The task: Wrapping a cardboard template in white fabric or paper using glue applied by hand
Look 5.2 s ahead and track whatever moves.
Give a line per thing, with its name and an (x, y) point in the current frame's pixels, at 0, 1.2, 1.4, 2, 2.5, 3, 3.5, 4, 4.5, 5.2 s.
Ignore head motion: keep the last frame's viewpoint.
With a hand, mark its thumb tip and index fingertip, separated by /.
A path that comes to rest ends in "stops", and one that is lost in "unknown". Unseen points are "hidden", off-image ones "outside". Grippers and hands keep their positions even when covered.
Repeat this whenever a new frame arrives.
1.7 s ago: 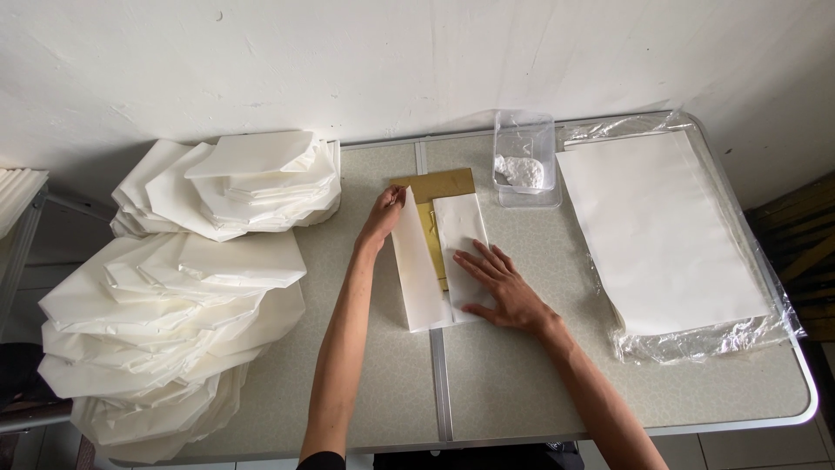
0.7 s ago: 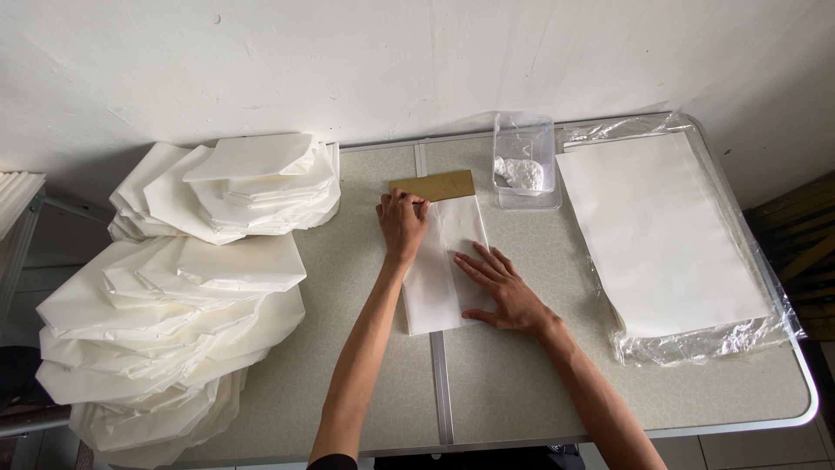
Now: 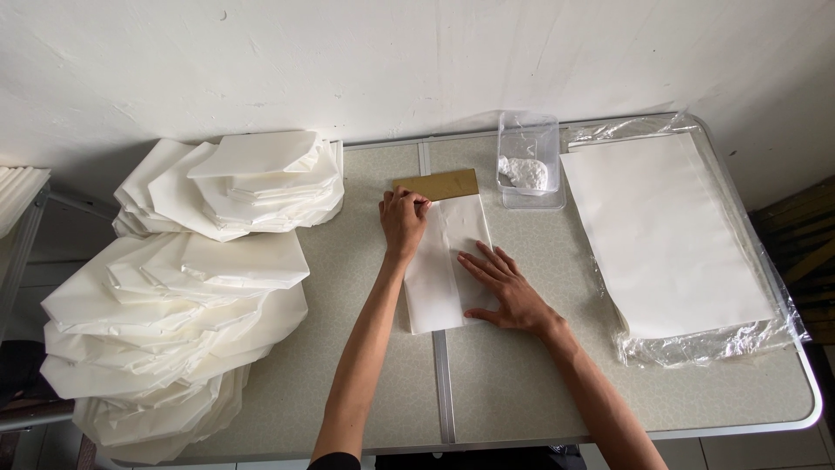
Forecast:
left hand: (427, 204)/(423, 203) (443, 275)/(430, 242) (441, 267)/(431, 229) (439, 238)/(436, 207) (445, 244)/(435, 210) (462, 317)/(447, 255) (461, 324)/(447, 255) (458, 326)/(446, 256) (465, 326)/(446, 256) (451, 244)/(444, 218)

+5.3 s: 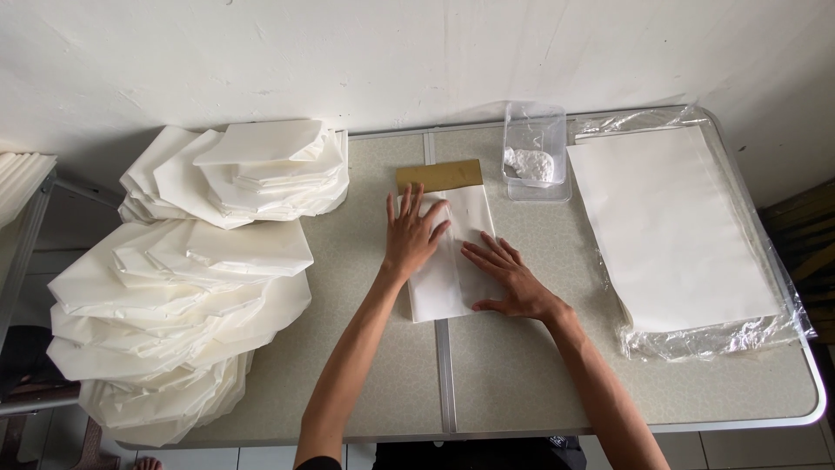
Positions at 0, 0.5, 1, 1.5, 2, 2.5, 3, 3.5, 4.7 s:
left hand: (451, 223)/(448, 203) (446, 202)/(429, 178) (448, 203)/(429, 177) (443, 199)/(429, 181) (430, 274)/(434, 273) (455, 326)/(432, 277) (444, 315)/(432, 275) (453, 315)/(438, 276) (468, 254)/(471, 253)
right hand: (469, 311)/(460, 252) (470, 291)/(470, 239) (444, 264)/(469, 203) (449, 309)/(470, 223) (463, 266)/(436, 247) (474, 323)/(464, 254) (484, 304)/(460, 248) (491, 305)/(461, 251) (473, 270)/(474, 222)

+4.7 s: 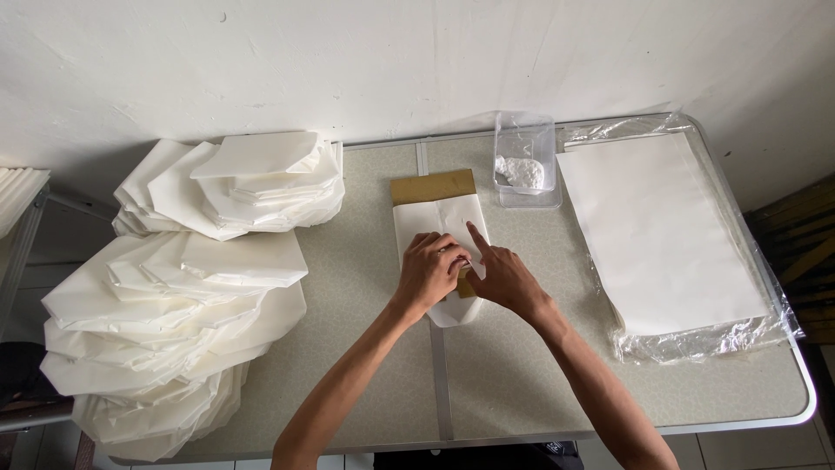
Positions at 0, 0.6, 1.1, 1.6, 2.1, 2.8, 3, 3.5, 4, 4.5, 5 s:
left hand: (463, 261)/(465, 259) (420, 248)/(429, 257) (414, 288)/(420, 274) (416, 290)/(421, 278) (419, 297)/(422, 279) (426, 280)/(421, 268) (426, 275)/(421, 263) (427, 280)/(424, 265) (433, 275)/(427, 259) (436, 274)/(419, 226) (440, 258)/(423, 210)
right hand: (469, 276)/(468, 229) (465, 271)/(467, 229) (468, 264)/(470, 230) (457, 277)/(444, 289) (452, 281)/(432, 291) (488, 266)/(481, 228) (486, 272)/(479, 241) (485, 276)/(475, 250) (482, 273)/(476, 248) (478, 257)/(475, 228) (464, 262)/(470, 233)

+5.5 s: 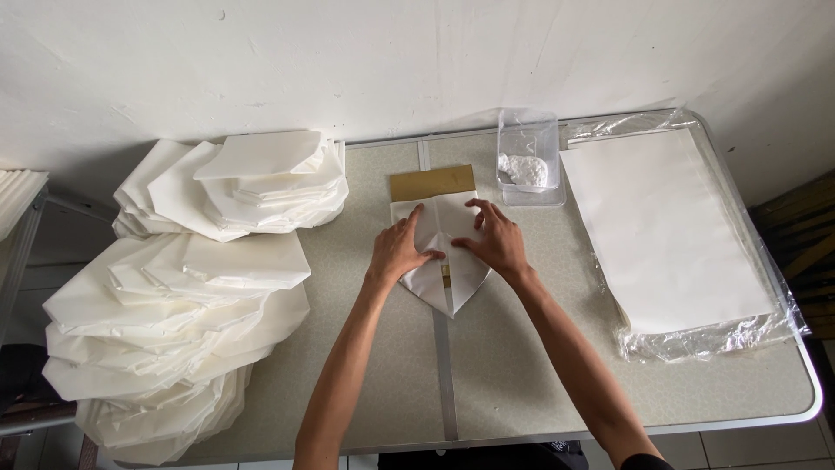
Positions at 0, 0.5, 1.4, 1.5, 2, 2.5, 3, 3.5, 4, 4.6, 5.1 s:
left hand: (447, 255)/(421, 207) (461, 242)/(415, 195) (454, 242)/(412, 196) (456, 242)/(412, 196) (455, 243)/(411, 197) (447, 241)/(411, 196) (439, 253)/(414, 202) (430, 252)/(408, 197) (437, 251)/(410, 204) (431, 272)/(428, 266) (430, 270)/(434, 257)
right hand: (452, 244)/(468, 204) (455, 239)/(471, 191) (458, 303)/(468, 250) (461, 304)/(469, 249) (456, 337)/(465, 248) (411, 282)/(429, 209) (428, 235)/(468, 174) (430, 307)/(446, 222) (457, 279)/(467, 225) (468, 268)/(464, 254) (468, 263)/(471, 254)

